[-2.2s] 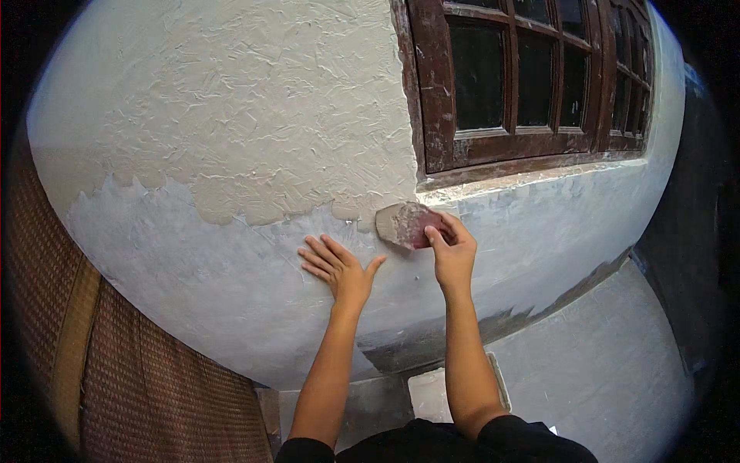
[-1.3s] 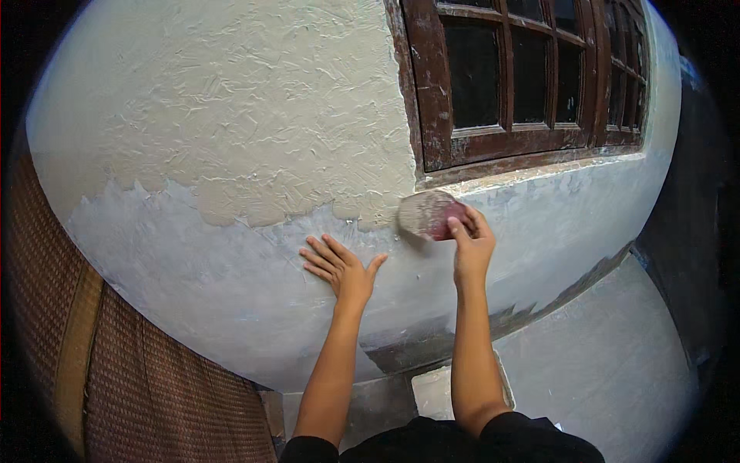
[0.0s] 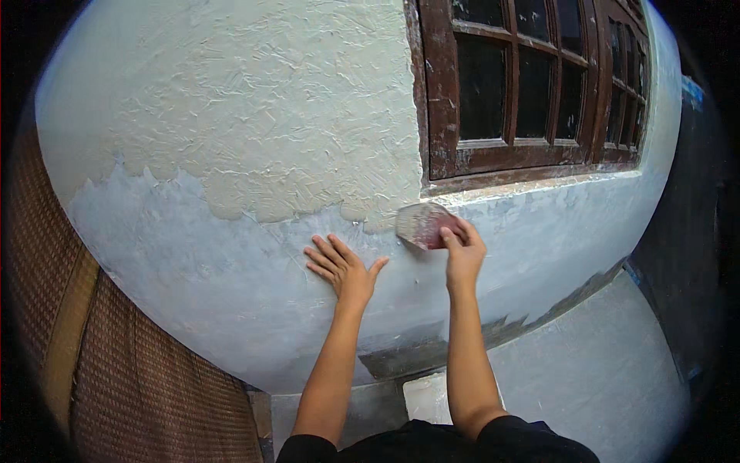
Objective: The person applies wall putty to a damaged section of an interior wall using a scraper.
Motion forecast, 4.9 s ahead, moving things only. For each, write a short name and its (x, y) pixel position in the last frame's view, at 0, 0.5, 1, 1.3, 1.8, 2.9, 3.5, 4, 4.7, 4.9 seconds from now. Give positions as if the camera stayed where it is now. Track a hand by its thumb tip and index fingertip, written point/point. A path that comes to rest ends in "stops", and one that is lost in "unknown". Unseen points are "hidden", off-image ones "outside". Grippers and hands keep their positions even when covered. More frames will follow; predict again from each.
red plastic putty scraper: (427, 226) (422, 229) (427, 230) (423, 226) (440, 227) (438, 230) (452, 227) (429, 229) (426, 229) (444, 228)
right hand: (441, 230)/(449, 218) (437, 233)/(445, 221) (442, 233)/(448, 221) (440, 230)/(448, 216) (450, 231)/(458, 219) (452, 233)/(460, 222) (460, 233)/(468, 223) (448, 231)/(456, 221) (445, 231)/(452, 219) (455, 232)/(463, 221)

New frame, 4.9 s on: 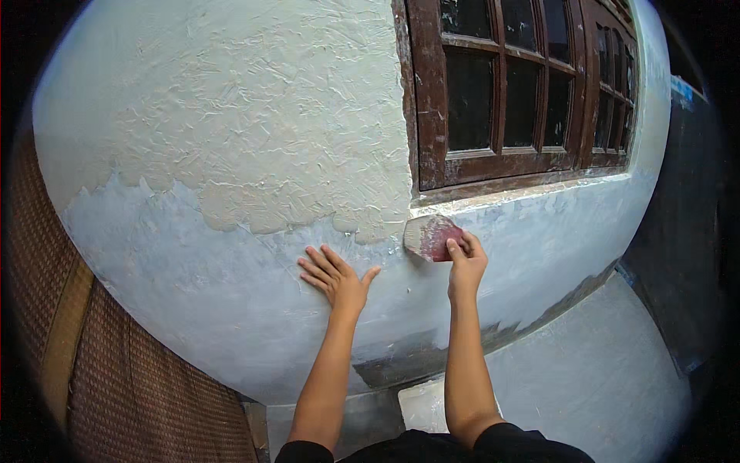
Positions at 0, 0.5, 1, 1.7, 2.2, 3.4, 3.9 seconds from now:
red plastic putty scraper: (435, 237) (423, 237) (441, 240) (430, 247) (421, 239) (406, 212) (431, 211)
right hand: (446, 240)/(453, 230) (442, 239)/(450, 228) (451, 243)/(459, 233) (441, 249)/(449, 239) (438, 241)/(446, 231) (429, 207)/(433, 192) (441, 211)/(446, 197)

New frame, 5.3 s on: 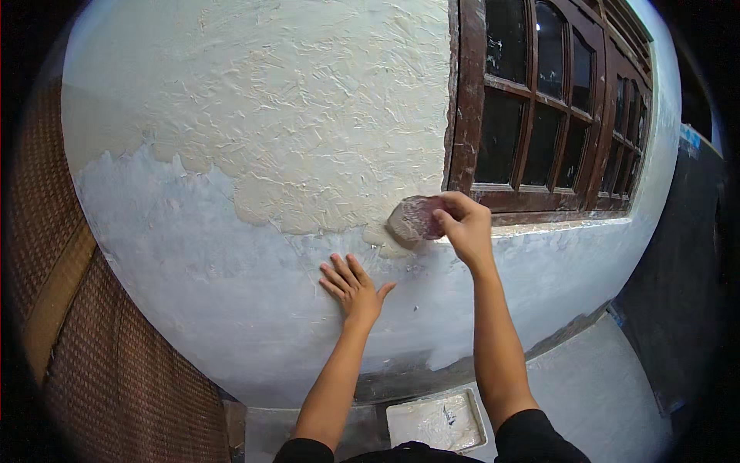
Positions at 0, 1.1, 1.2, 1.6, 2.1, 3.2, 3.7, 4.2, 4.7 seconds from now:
red plastic putty scraper: (419, 219) (448, 218) (428, 227) (439, 226) (428, 230) (461, 222) (446, 233) (466, 298) (466, 368)
right hand: (443, 211)/(442, 197) (462, 217)/(464, 204) (451, 223)/(453, 210) (460, 222)/(462, 209) (451, 226)/(453, 214) (471, 221)/(475, 208) (466, 231)/(471, 218) (480, 299)/(484, 291) (475, 369)/(477, 365)

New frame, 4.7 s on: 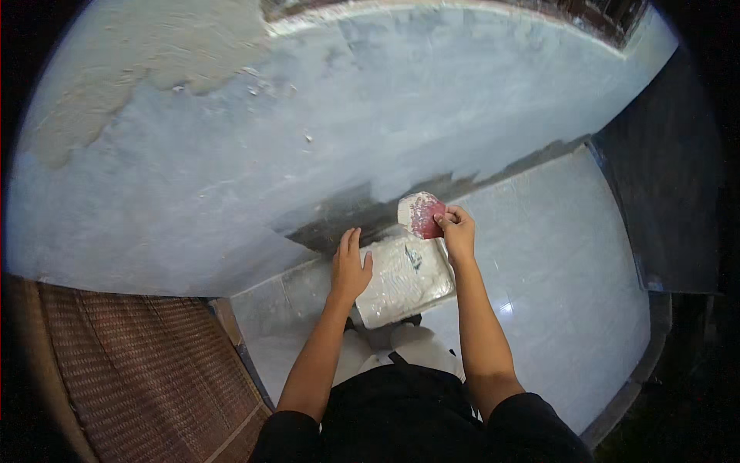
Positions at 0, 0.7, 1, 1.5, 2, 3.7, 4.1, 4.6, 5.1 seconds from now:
red plastic putty scraper: (423, 215) (451, 279) (440, 275) (434, 271) (430, 271) (400, 314) (422, 363) (384, 321) (362, 262)
left hand: (368, 253)/(355, 229) (388, 299)/(385, 283) (390, 295)/(388, 279) (385, 287)/(384, 273) (383, 284)/(381, 271) (340, 319)/(317, 298) (342, 341)/(327, 340) (306, 336)/(285, 341) (292, 319)/(264, 320)
right hand: (436, 217)/(438, 210) (460, 279)/(462, 276) (449, 273)/(452, 270) (442, 271)/(446, 268) (438, 270)/(441, 267) (427, 336)/(439, 324) (425, 368)/(434, 374) (362, 340)/(371, 355) (332, 290)/(338, 294)

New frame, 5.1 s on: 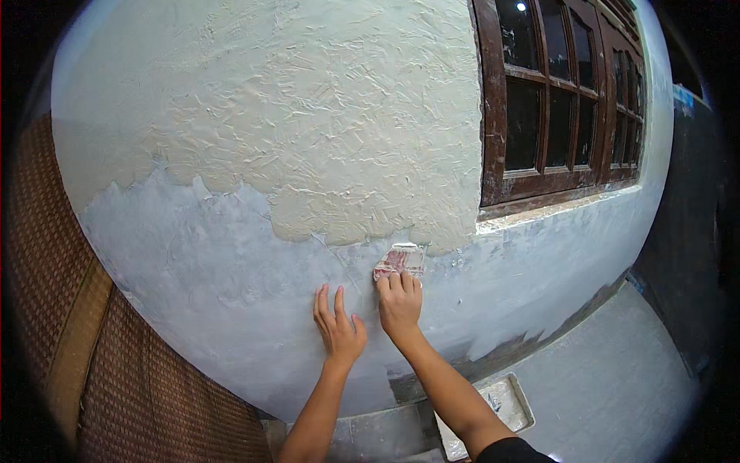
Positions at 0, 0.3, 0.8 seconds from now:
red plastic putty scraper: (400, 264) (400, 263) (412, 283)
left hand: (353, 316)/(340, 289) (354, 309)/(342, 283) (376, 296)/(353, 268)
right hand: (383, 287)/(386, 288) (384, 287)/(386, 285) (419, 304)/(418, 299)

